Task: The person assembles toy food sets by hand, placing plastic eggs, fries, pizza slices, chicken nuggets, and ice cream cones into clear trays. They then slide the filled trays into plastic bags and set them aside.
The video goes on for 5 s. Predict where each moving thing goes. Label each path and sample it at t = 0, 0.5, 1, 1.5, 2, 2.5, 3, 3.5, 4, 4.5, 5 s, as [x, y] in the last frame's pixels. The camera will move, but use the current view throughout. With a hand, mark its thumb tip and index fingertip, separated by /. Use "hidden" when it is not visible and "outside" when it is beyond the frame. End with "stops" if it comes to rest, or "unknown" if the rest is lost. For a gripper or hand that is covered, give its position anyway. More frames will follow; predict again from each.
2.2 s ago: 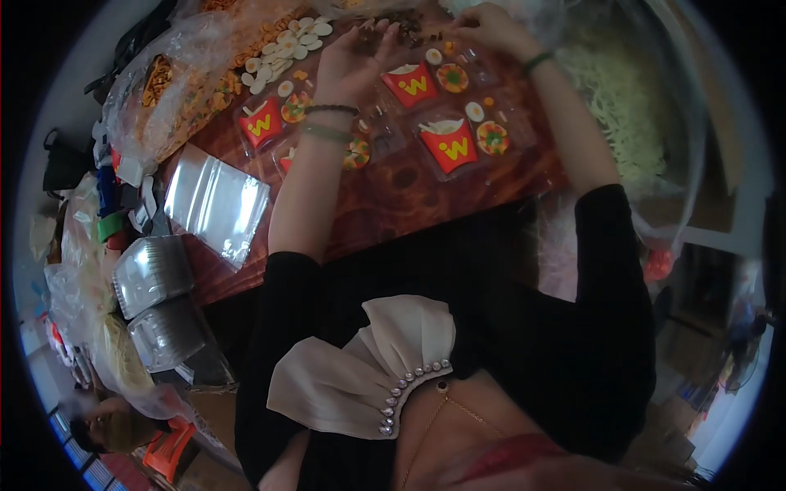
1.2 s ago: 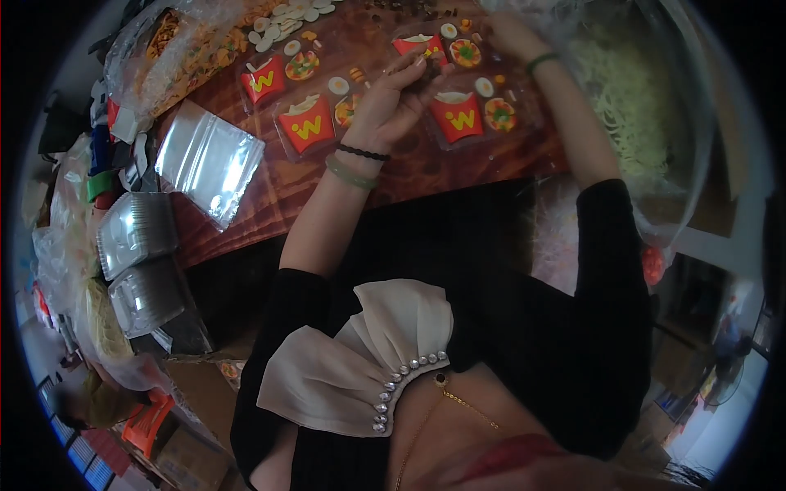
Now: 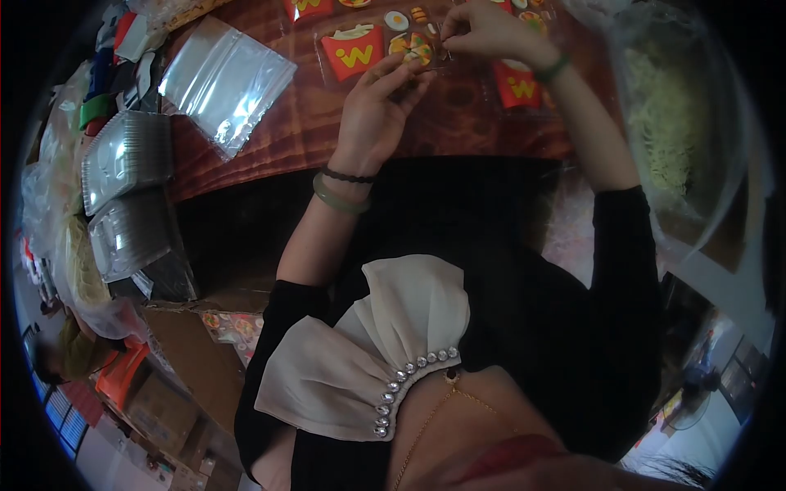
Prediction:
handful of small brown toy pieces: [403, 83] [401, 85] [409, 79] [424, 69] [381, 33] [374, 27] [415, 36] [498, 82] [530, 126] [531, 119] [536, 103]
left hand: [398, 66]/[403, 53] [377, 61]/[408, 56] [381, 55]/[417, 48] [405, 47]/[431, 37] [362, 15]/[388, 1] [343, 11]/outside [388, 6]/[426, 6] [502, 52]/[521, 54] [541, 106]/[551, 109] [535, 94]/[556, 102] [535, 77]/[555, 88]
right hand: [450, 42]/[445, 35] [453, 53]/[451, 44] [447, 61]/[444, 49] [453, 60]/[452, 51] outside outside [431, 25]/[427, 20] [549, 65]/[546, 60] [581, 105]/[580, 100] [583, 106]/[583, 100] [564, 110]/[559, 102]

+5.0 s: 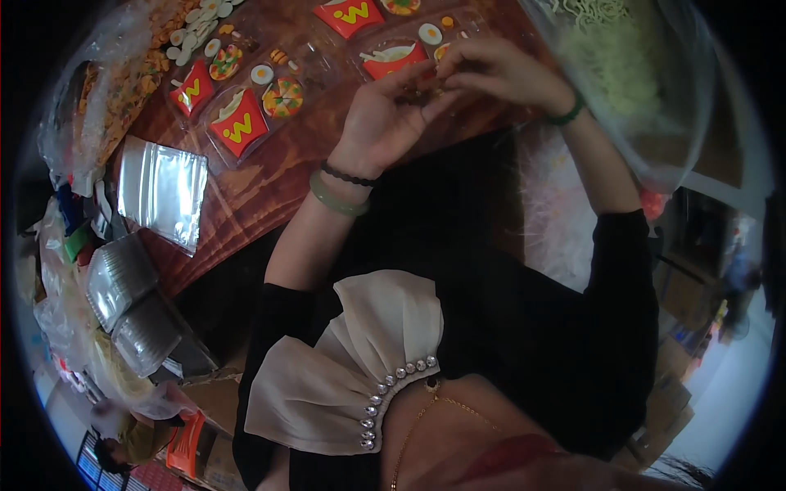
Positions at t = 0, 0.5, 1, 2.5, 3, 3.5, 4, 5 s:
handful of small brown toy pieces: [420, 91] [409, 73] [397, 64] hidden hidden hidden hidden hidden
left hand: [403, 64]/[437, 62] [400, 49]/[432, 43] [388, 39]/[420, 32] outside unknown

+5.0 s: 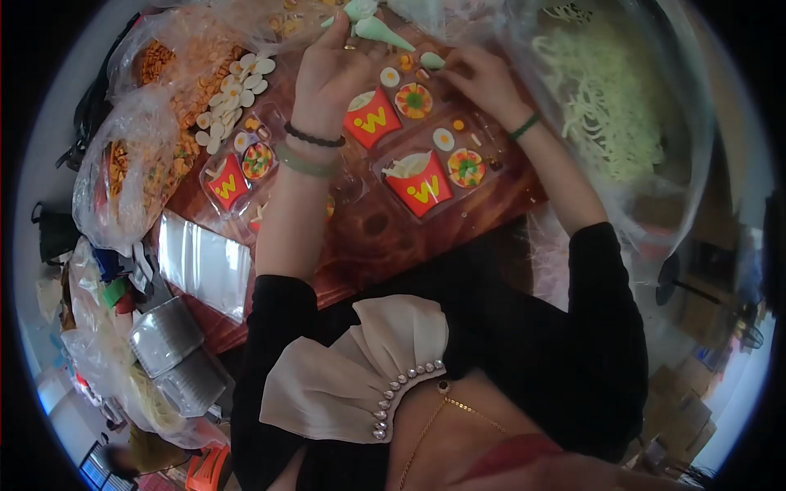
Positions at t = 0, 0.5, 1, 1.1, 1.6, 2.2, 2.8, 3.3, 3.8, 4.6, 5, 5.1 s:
green toy ice cream cone: [381, 32] [411, 90] [485, 125] [482, 128] hidden hidden [481, 134] stops
green toy ice cream cone: [365, 6] [364, 45] [362, 119] [358, 126] [277, 119] [271, 125] stops
green toy ice cream cone: [345, 15] [354, 82] [356, 175] [349, 186] [268, 194] hidden hidden [279, 279] stops
left hand: [340, 13]/[354, 3] [345, 82]/[355, 59] [343, 168]/[348, 139] [343, 177]/[347, 146] [280, 185]/[268, 161] [320, 180]/[343, 166] [295, 304]/[287, 291] [202, 423]/[182, 432] [189, 388]/[170, 391] [199, 394]/[184, 390] [192, 388]/[175, 385] [188, 380]/[174, 376]
right hand: [447, 71]/[447, 60] [445, 109]/[442, 96] [498, 142]/[506, 131] [483, 143]/[488, 131] [284, 129]/[280, 120] [302, 128]/[300, 119] [296, 234]/[299, 220] [248, 433]/[231, 413] [166, 367]/[155, 349] [167, 359]/[161, 342] [167, 357]/[166, 345] [170, 355]/[168, 345]

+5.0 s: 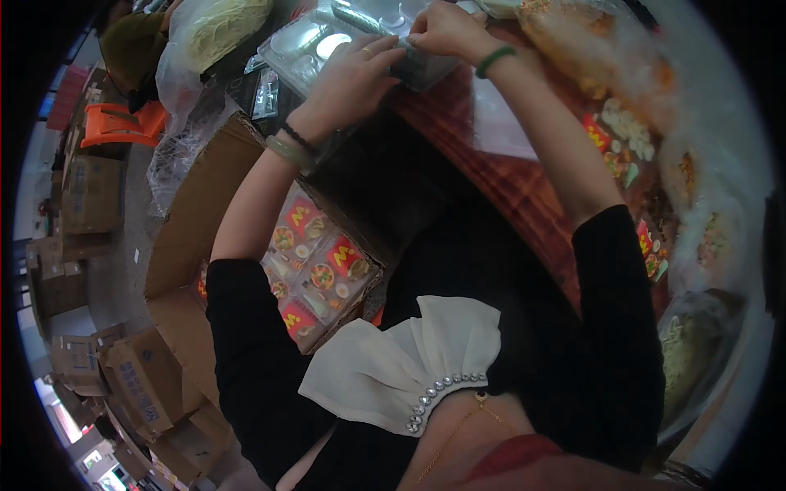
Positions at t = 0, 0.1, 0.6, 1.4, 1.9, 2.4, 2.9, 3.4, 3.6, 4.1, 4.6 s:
clear tray of toy food: [610, 150] [610, 150] [610, 150] [610, 150] [610, 150] [610, 150] [610, 150] [610, 150] [610, 150] [610, 150] [612, 224]
clear plastic lid: [381, 17] [374, 16] [483, 78] [604, 206] [592, 204] [591, 209] stops
left hand: [388, 75]/[402, 48] [399, 70]/[410, 48] [455, 23]/outside [539, 155]/[536, 126] [518, 131]/[513, 124] [512, 117]/[498, 111] [515, 130]/[509, 118] [524, 122]/[514, 113] [521, 128]/[514, 121] [535, 126]/[520, 123] [525, 141]/[517, 126]
right hand: [406, 39]/[415, 38] [406, 42]/[414, 41] [593, 87]/[594, 41] [587, 229]/[611, 186] [574, 226]/[597, 182] [567, 180]/[589, 130] [546, 157]/[563, 108] [533, 133]/[548, 88] [544, 145]/[558, 98] [568, 223]/[590, 178] [576, 228]/[592, 185]

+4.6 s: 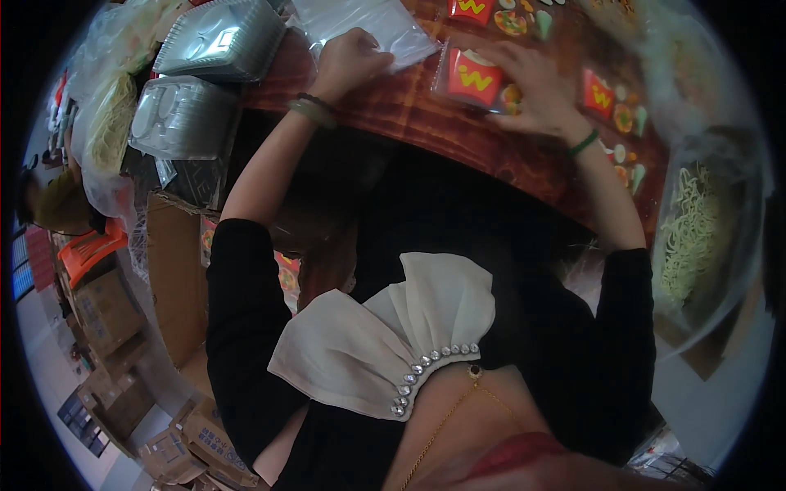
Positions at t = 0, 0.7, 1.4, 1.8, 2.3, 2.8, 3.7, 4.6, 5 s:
clear tray of toy food: [494, 86] [452, 75] [452, 75] [453, 75] [462, 82] [467, 75] hidden [470, 185] [465, 176]
clear plastic lid: [491, 83] [452, 73] [451, 72] [452, 72] [461, 79] [466, 73] hidden hidden hidden
clear plastic bag: [366, 28] [363, 32] [365, 26] [368, 29] [371, 28] [382, 34] [524, 139] [470, 176] [465, 169]
left hand: [385, 54]/[372, 44] [386, 52]/[373, 40] [397, 51]/[389, 35] [383, 48]/[377, 33] [401, 51]/[395, 38] [409, 75]/[402, 66] [524, 131]/[541, 119] [446, 104]/[453, 93] [433, 115]/[439, 105]
right hand: [495, 112]/[481, 55] [464, 98]/[436, 50] [462, 95]/[432, 47] [464, 98]/[436, 45] [475, 104]/[443, 49] [459, 103]/[454, 43] [525, 93]/[529, 66] [456, 95]/[453, 82] [589, 97]/[578, 89]

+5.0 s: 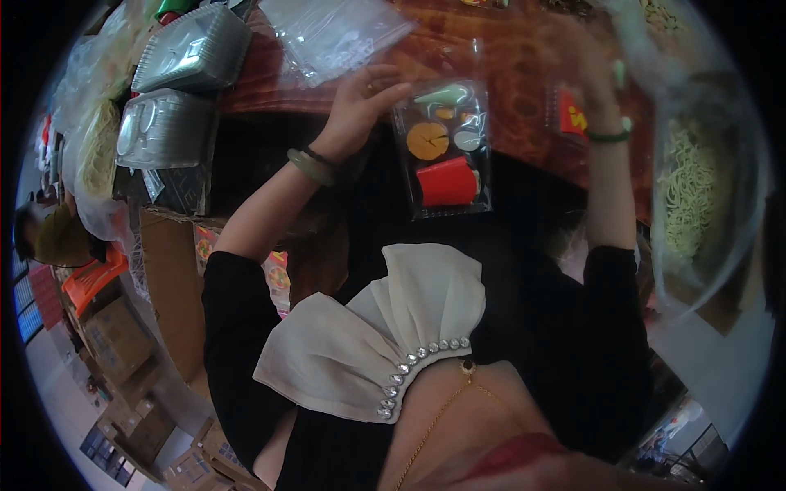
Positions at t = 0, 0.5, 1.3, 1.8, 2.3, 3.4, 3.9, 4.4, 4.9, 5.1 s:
clear tray of toy food: [443, 147] [435, 154] [460, 172] [435, 165] stops
clear tray of toy food: outside outside outside outside outside outside outside [448, 2] stops
clear plastic lid: [190, 45] [190, 45] [190, 45] [190, 45] [177, 63] outside outside [449, 8] stops
clear plastic bag: [443, 142] [435, 154] [469, 174] [439, 166] stops
left hand: [398, 88]/[404, 78] [401, 119]/[409, 99] [437, 206]/[451, 167] [257, 88]/[243, 68] [194, 86]/[175, 70] outside outside [359, 48]/[354, 36] [360, 41]/[352, 34] [352, 28]/[344, 23]
right hand: [551, 43]/[539, 37] [494, 107]/[489, 109] [466, 145]/[455, 115] [193, 72]/[179, 55] [193, 60]/[187, 51] outside [467, 11]/outside [459, 26]/outside stops

